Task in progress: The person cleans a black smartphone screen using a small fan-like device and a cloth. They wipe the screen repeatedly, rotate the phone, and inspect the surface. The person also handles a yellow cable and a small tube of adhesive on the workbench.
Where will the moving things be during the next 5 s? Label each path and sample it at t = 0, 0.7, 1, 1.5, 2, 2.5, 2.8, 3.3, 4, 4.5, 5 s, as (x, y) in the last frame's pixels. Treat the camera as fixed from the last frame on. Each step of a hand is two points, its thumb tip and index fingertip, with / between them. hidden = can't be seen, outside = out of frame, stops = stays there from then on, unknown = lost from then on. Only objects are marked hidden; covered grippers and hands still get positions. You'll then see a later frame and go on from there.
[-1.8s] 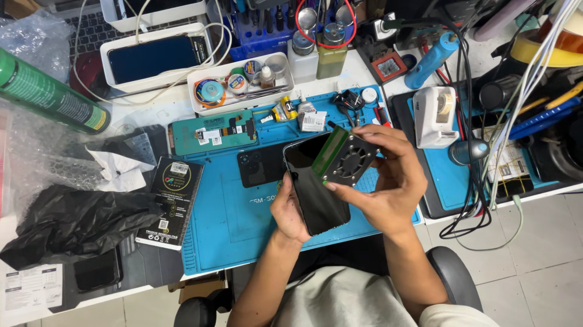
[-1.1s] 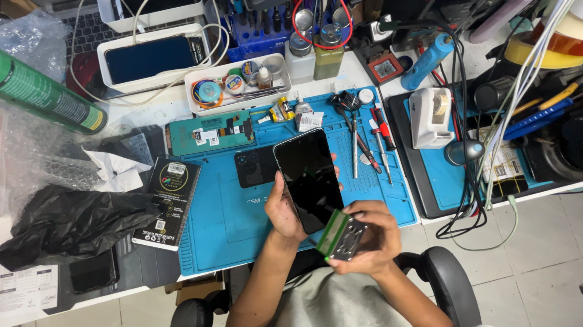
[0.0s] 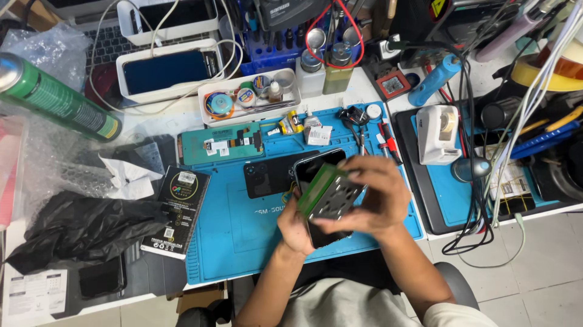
black smartphone with glossy screen: (322, 198) (312, 191) (311, 190) (316, 194) (317, 196) (313, 194) (315, 195) (320, 193) (315, 192) (324, 201) (315, 191)
small black and green fan device: (330, 193) (367, 224) (337, 249) (335, 198) (331, 188) (366, 206) (368, 248) (343, 224) (342, 218) (341, 168) (318, 218)
left hand: (294, 190)/(322, 180) (279, 181)/(319, 158) (278, 181)/(318, 158) (287, 186)/(318, 177) (288, 193)/(314, 182) (281, 186)/(324, 164) (281, 189)/(325, 168) (290, 184)/(328, 166) (284, 186)/(320, 171) (294, 187)/(327, 181) (286, 185)/(326, 175)
right hand: (313, 222)/(356, 174) (348, 239)/(389, 205) (321, 269)/(357, 230) (314, 224)/(366, 184) (311, 214)/(360, 169) (347, 221)/(391, 186) (352, 265)/(391, 230) (327, 248)/(367, 208) (333, 237)/(351, 192) (327, 195)/(362, 147) (316, 247)/(327, 194)

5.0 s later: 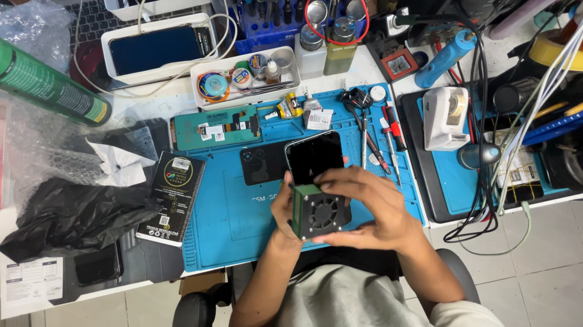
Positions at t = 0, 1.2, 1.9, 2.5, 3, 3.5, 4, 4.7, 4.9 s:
small black and green fan device: (319, 212) (352, 154) (347, 232) (322, 215) (343, 182) (357, 160) (355, 159) (346, 173) (328, 219)
left hand: (286, 175)/(329, 164) (284, 176)/(325, 171) (278, 171)/(326, 150) (284, 176)/(329, 169) (283, 174)/(314, 162) (285, 178)/(321, 172) (284, 175)/(317, 168) (285, 177)/(312, 168) (287, 175)/(329, 169)
right hand: (317, 241)/(329, 187) (341, 181)/(368, 128) (359, 258)/(351, 208) (330, 245)/(324, 193) (339, 211)/(352, 156) (347, 194)/(369, 136) (346, 191)/(370, 132) (340, 207)/(359, 143) (337, 245)/(331, 192)

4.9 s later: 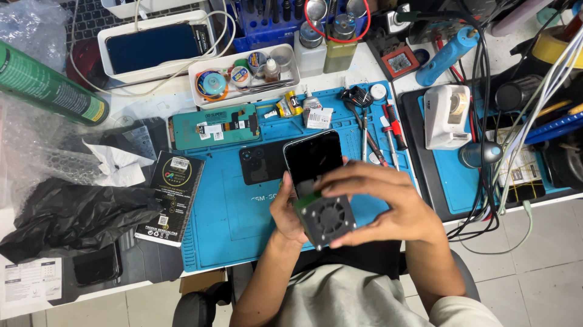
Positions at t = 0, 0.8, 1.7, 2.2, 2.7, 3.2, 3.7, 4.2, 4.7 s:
black smartphone with glossy screen: (316, 181) (309, 182) (255, 218) (197, 222) (245, 201) (291, 210) (314, 224) (319, 230) (324, 235)
small black and green fan device: (326, 219) (441, 130) (343, 162) (338, 159) (339, 162) (340, 154) stops
left hand: (286, 174)/(328, 168) (274, 172)/(318, 145) (214, 213)/(258, 185) (151, 230)/(198, 189) (204, 193)/(259, 168) (252, 199)/(308, 177) (272, 212)/(332, 198) (277, 221)/(340, 210) (280, 221)/(344, 207)
right hand: (336, 245)/(329, 191) (473, 136)/(434, 111) (335, 179)/(343, 142) (338, 179)/(336, 139) (343, 170)/(342, 127) (352, 178)/(353, 150) (343, 248)/(340, 186) (350, 253)/(347, 185) (368, 260)/(357, 193)

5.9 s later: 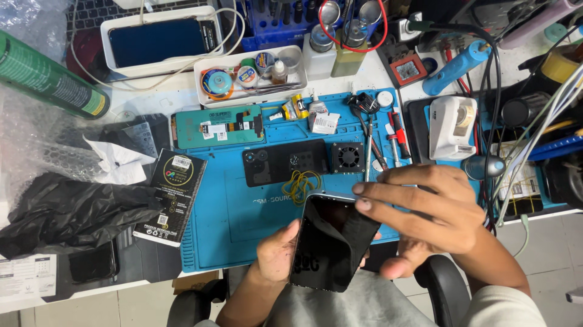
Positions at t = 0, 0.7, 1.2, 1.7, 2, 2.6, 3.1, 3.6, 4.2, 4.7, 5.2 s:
black smartphone with glossy screen: (333, 242) (330, 240) (336, 246) (328, 247) (328, 246) (328, 252) (326, 251) (322, 248) (319, 239) (317, 235) (314, 222)
left hand: (295, 216)/(347, 218) (290, 213)/(350, 209) (296, 217)/(357, 215) (289, 212)/(353, 215) (289, 210)/(352, 215) (292, 213)/(357, 220) (288, 211)/(352, 221) (285, 207)/(348, 218) (284, 201)/(342, 208) (285, 196)/(342, 202) (278, 187)/(324, 189)
right hand: (376, 275)/(367, 197) (382, 280)/(369, 203) (397, 301)/(382, 212) (392, 294)/(380, 214) (390, 313)/(367, 228) (410, 293)/(383, 208) (407, 310)/(378, 223) (410, 311)/(369, 216) (391, 319)/(350, 231) outside/(346, 245) outside/(341, 250)

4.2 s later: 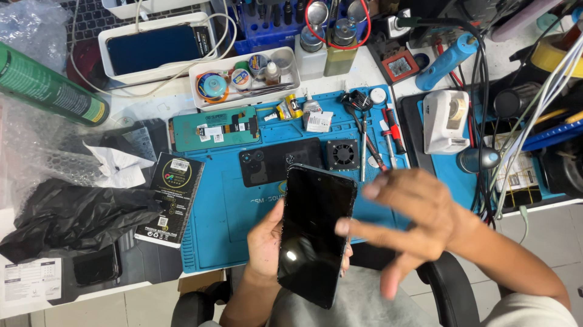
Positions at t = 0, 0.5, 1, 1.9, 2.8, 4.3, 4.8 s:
black smartphone with glossy screen: (316, 234) (314, 231) (312, 218) (314, 213) (312, 201) (304, 180) (289, 179)
left hand: (281, 199)/(338, 203) (281, 193)/(338, 197) (276, 185)/(321, 185) (280, 176)/(328, 179) (278, 166)/(335, 160) (262, 156)/(332, 146) (241, 166)/(305, 138)
right hand: (387, 309)/(344, 224) (384, 320)/(341, 237) (382, 323)/(336, 243) (389, 289)/(347, 212) (377, 288)/(342, 221) (392, 308)/(351, 242) (392, 299)/(348, 228)

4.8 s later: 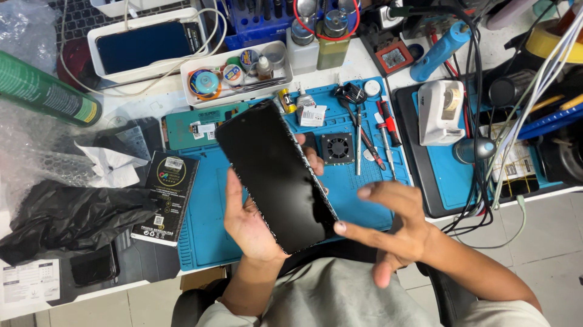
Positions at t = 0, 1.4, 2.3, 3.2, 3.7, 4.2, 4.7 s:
black smartphone with glossy screen: (278, 176) (246, 194) (234, 192) (239, 186) stops
left hand: (230, 164)/(294, 135) (199, 220)/(241, 151) (189, 220)/(226, 149) (193, 211)/(234, 145) (191, 210)/(227, 144) (193, 208)/(227, 146) (191, 204)/(229, 142)
right hand: (383, 295)/(339, 225) (351, 259)/(331, 201) (333, 239)/(319, 191) (330, 250)/(314, 208) (323, 240)/(315, 196) (315, 263)/(304, 217) (321, 246)/(307, 207)

